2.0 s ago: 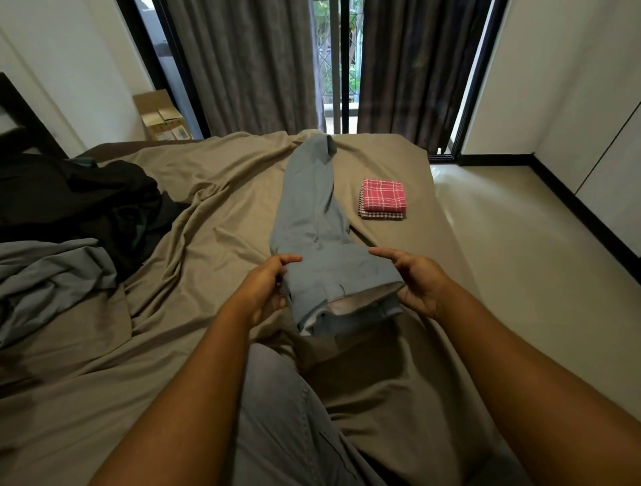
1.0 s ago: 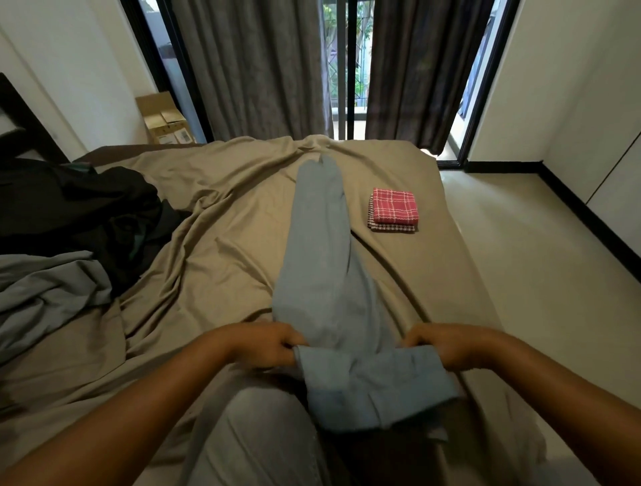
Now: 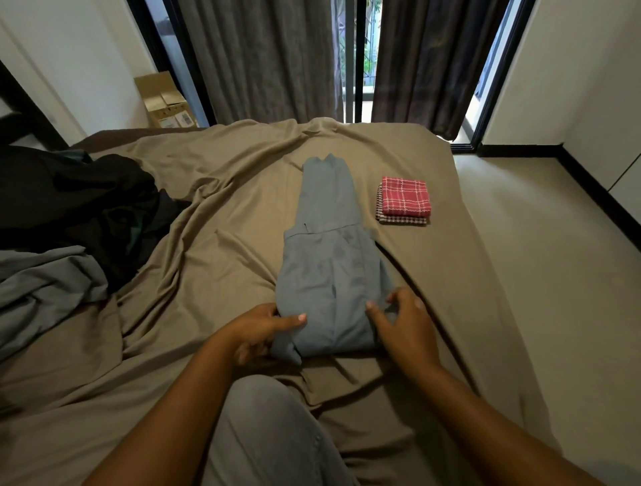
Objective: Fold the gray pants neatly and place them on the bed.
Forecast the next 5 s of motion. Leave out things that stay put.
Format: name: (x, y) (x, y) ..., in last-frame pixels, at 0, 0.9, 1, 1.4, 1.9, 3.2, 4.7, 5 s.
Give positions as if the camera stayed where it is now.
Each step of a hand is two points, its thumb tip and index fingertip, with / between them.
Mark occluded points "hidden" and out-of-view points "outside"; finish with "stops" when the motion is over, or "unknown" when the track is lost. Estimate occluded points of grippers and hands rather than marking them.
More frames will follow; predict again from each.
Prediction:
gray pants: (330, 276) (333, 276) (334, 275) (338, 274) (337, 279) (342, 234) (342, 272) (338, 263)
left hand: (309, 314)/(301, 310) (303, 340)/(305, 316) (299, 331)/(301, 311) (298, 323)/(301, 316) (307, 339)/(306, 324) (303, 195)/(309, 198) (310, 254)/(293, 244) (338, 263)/(321, 261)
right hand: (368, 304)/(388, 305) (371, 338)/(384, 338) (379, 332)/(392, 334) (392, 323)/(400, 316) (376, 326)/(391, 314) (399, 194)/(386, 192) (367, 256)/(377, 243) (352, 245)/(356, 254)

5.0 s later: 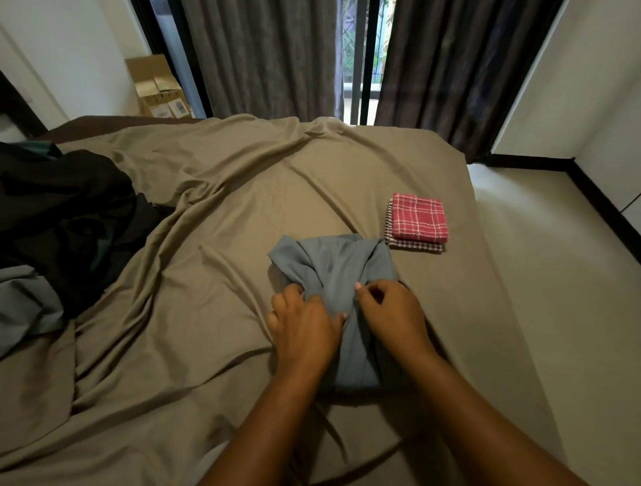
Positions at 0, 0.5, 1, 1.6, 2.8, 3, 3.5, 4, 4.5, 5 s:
gray pants: (340, 301) (346, 307) (341, 312) (341, 313) (340, 326) (341, 323) (353, 282) (352, 426) (281, 369) (407, 356)
left hand: (341, 302)/(321, 295) (347, 287)/(343, 304) (306, 273)/(312, 286) (303, 322)/(299, 337) (313, 348)/(274, 333) (323, 328)/(286, 321) (274, 272)/(311, 276) (324, 301)/(338, 294) (178, 130)/(202, 164) (467, 358)/(583, 83)
right hand: (359, 281)/(362, 291) (370, 271)/(365, 283) (371, 290)/(370, 292) (394, 323)/(393, 342) (386, 348)/(402, 343) (372, 338)/(391, 329) (478, 275)/(405, 267) (362, 326)/(371, 288) (341, 320)/(348, 304) outside/(399, 46)

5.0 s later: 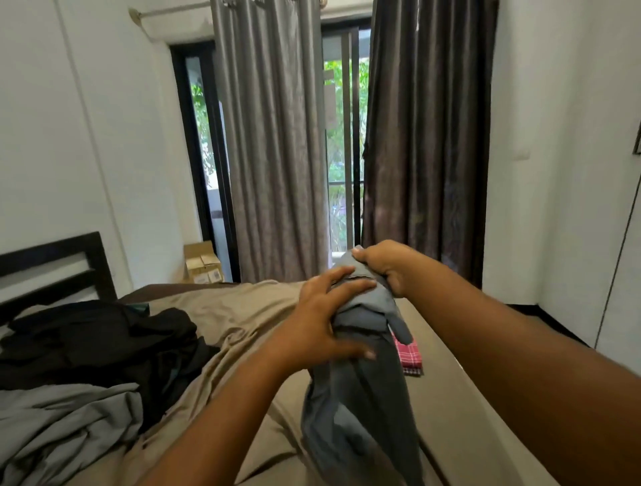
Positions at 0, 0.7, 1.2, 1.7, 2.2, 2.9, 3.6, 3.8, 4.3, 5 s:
gray pants: (366, 376) (360, 348) (357, 356) (356, 252) (357, 138) (383, 175) (348, 226) (323, 222) (308, 232) (323, 266)
left hand: (372, 354)/(377, 289) (336, 227)/(336, 243) (331, 209)/(337, 216) (245, 98)/(255, 108) outside outside (358, 11)/outside outside outside (184, 187)/(179, 178)
right hand: (349, 251)/(354, 269) (394, 223)/(382, 215) (331, 231)/(333, 219) (439, 112)/(430, 121) outside outside (341, 99)/(353, 70) (359, 240)/(355, 230) (364, 244)/(361, 244) (388, 251)/(389, 242)

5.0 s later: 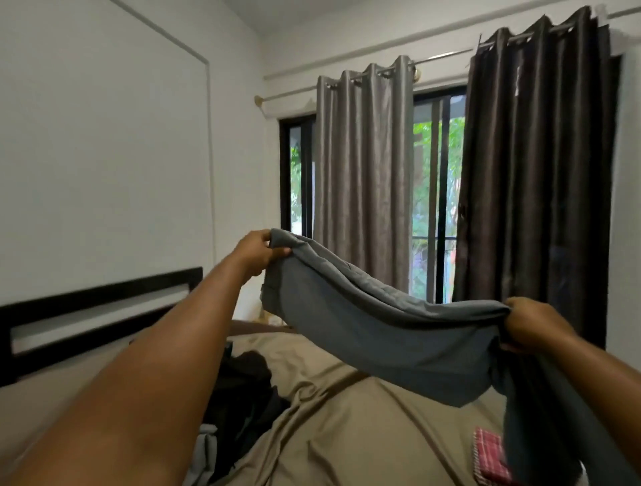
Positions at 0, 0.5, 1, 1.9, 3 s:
gray pants: (421, 346) (376, 384) outside outside outside
left hand: (290, 249)/(287, 240) (240, 382)/(243, 372) outside outside outside
right hand: (501, 339)/(501, 327) (458, 418)/(448, 403) outside outside unknown

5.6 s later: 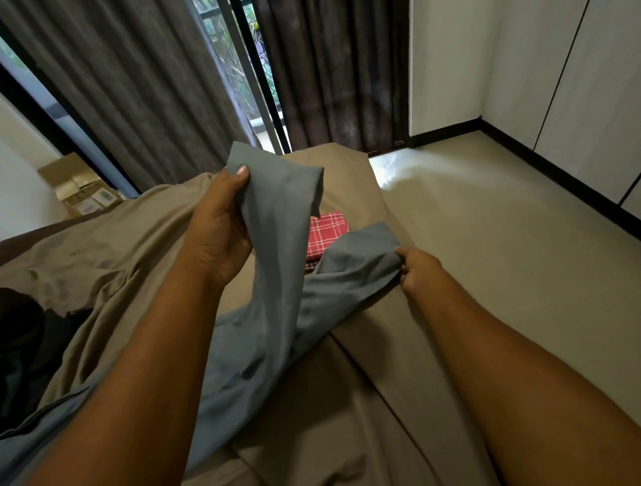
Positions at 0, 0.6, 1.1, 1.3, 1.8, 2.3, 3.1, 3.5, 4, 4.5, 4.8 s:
gray pants: (250, 351) (228, 350) (283, 357) (282, 350) (223, 342) (234, 351) (269, 320) (286, 310) (365, 320) (368, 321) (282, 322)
left hand: (248, 173)/(260, 167) (422, 232)/(423, 239) (340, 299)/(335, 296) (327, 285)/(316, 285) (339, 284)/(332, 267) (353, 289)/(346, 290) (388, 251)/(381, 252) (403, 252)/(390, 250) (412, 242)/(409, 247) (424, 253)/(418, 253) (383, 280)/(381, 263)
right hand: (396, 247)/(398, 253) (482, 270)/(464, 279) (453, 268)/(458, 267) (462, 255)/(462, 254) (416, 269)/(430, 259) (408, 302)/(416, 308) (421, 302)/(421, 296) (440, 285)/(441, 294) (454, 300)/(454, 300) (461, 311)/(462, 305) (399, 278)/(405, 259)

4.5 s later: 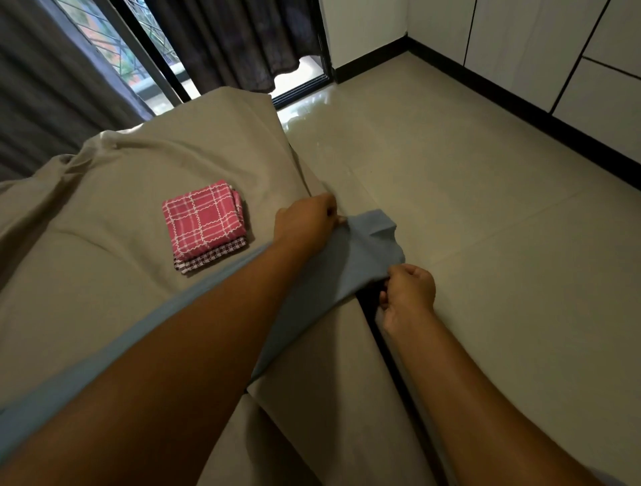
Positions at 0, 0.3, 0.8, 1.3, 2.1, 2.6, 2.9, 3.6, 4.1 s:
gray pants: (280, 321) (121, 379) (63, 462) (63, 462) outside outside outside stops
left hand: (340, 216)/(333, 218) (277, 272)/(276, 246) (100, 442)/(94, 387) outside outside outside outside (166, 375)/(156, 332) (297, 284)/(289, 252)
right hand: (393, 279)/(395, 270) (297, 265)/(305, 235) (194, 357)/(217, 301) (80, 470)/(96, 394) outside outside outside (182, 353)/(178, 307) (295, 255)/(296, 224)

